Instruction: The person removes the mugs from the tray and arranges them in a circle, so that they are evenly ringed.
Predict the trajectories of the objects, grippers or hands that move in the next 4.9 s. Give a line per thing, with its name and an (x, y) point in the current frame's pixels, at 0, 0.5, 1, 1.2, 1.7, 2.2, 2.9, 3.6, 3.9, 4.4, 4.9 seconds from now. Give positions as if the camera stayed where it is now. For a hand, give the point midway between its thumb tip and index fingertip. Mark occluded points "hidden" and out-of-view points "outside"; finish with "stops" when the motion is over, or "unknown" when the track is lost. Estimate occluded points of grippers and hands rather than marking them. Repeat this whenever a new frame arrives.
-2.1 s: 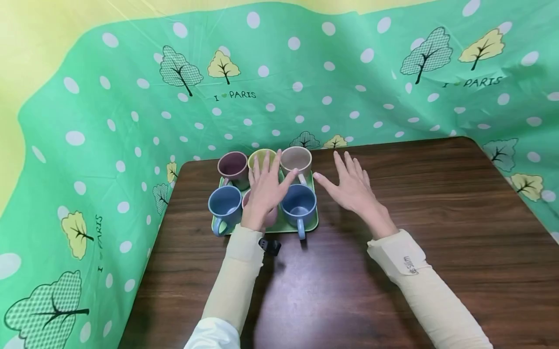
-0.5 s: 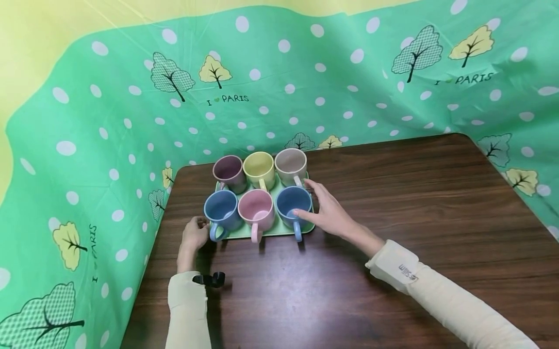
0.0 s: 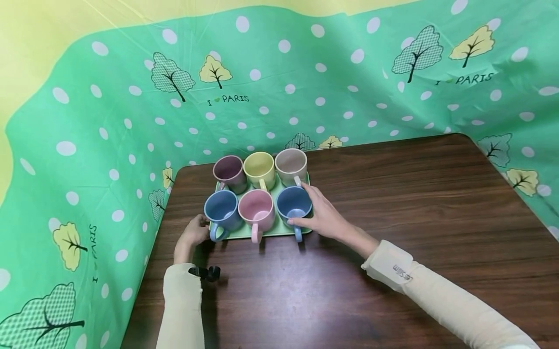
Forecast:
blue mug: (293, 207) (294, 207) (295, 207) (297, 206) (325, 195) (356, 186) (380, 179) (387, 174) stops
right hand: (303, 201) (303, 202) (303, 203) (306, 201) (332, 190) (367, 179) (394, 171) (402, 165) (402, 164) (402, 163) (403, 158)

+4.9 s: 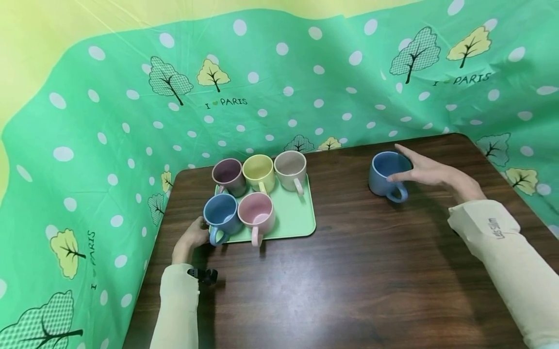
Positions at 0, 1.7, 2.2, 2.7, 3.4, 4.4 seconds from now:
grey-beige mug: (290, 170) (290, 170) (290, 170) (291, 169) (298, 173) (337, 190)
right hand: (402, 159) (319, 156) (306, 161) (300, 164) (306, 169) (348, 184)

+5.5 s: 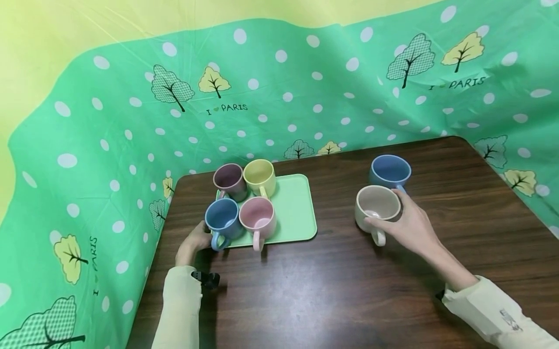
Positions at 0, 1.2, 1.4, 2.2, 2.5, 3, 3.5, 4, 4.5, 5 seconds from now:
grey-beige mug: (376, 208) (403, 207) (406, 205) (414, 204) stops
right hand: (391, 205) (419, 202) (422, 200) (430, 198) (433, 197) (433, 195) (427, 183) (400, 176) (362, 171) (331, 176)

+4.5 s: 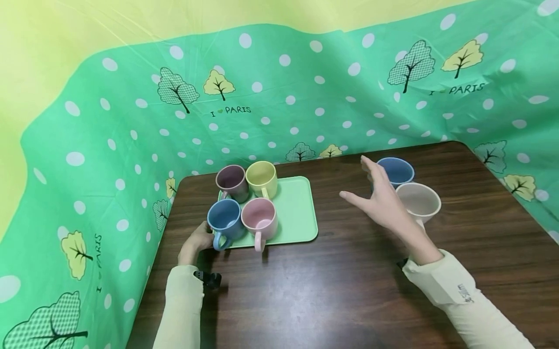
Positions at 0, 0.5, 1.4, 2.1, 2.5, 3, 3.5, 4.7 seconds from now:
pink mug: (259, 218) (259, 218) (259, 218) (259, 218) (258, 217) (258, 217) (265, 215) (310, 211)
right hand: (362, 174) (332, 177) (292, 199) (272, 212) (267, 213) (266, 212) (273, 212) (319, 207)

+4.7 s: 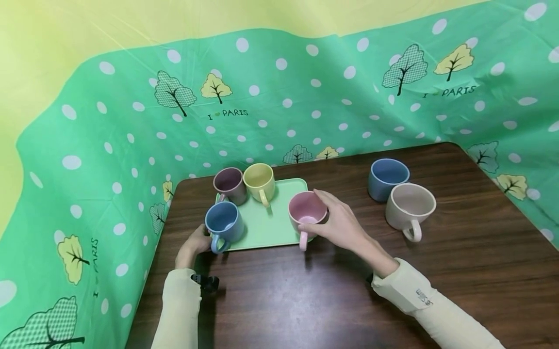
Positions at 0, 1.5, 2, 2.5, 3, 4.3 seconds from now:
pink mug: (307, 212) (360, 222) (373, 224) (378, 225) (382, 227) (387, 229)
right hand: (317, 207) (370, 216) (382, 219) (386, 221) (388, 225) (405, 224)

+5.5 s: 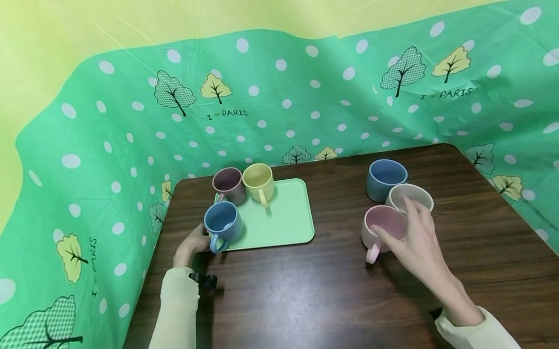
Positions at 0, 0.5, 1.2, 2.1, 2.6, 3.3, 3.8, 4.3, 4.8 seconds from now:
blue mug: (223, 222) (223, 222) (223, 222) (223, 222) (221, 221) (224, 224) (237, 220) (253, 212) (277, 209)
right hand: (398, 213) (349, 193) (274, 205) (235, 214) (230, 216) (234, 220) (244, 219) (260, 210) (284, 206)

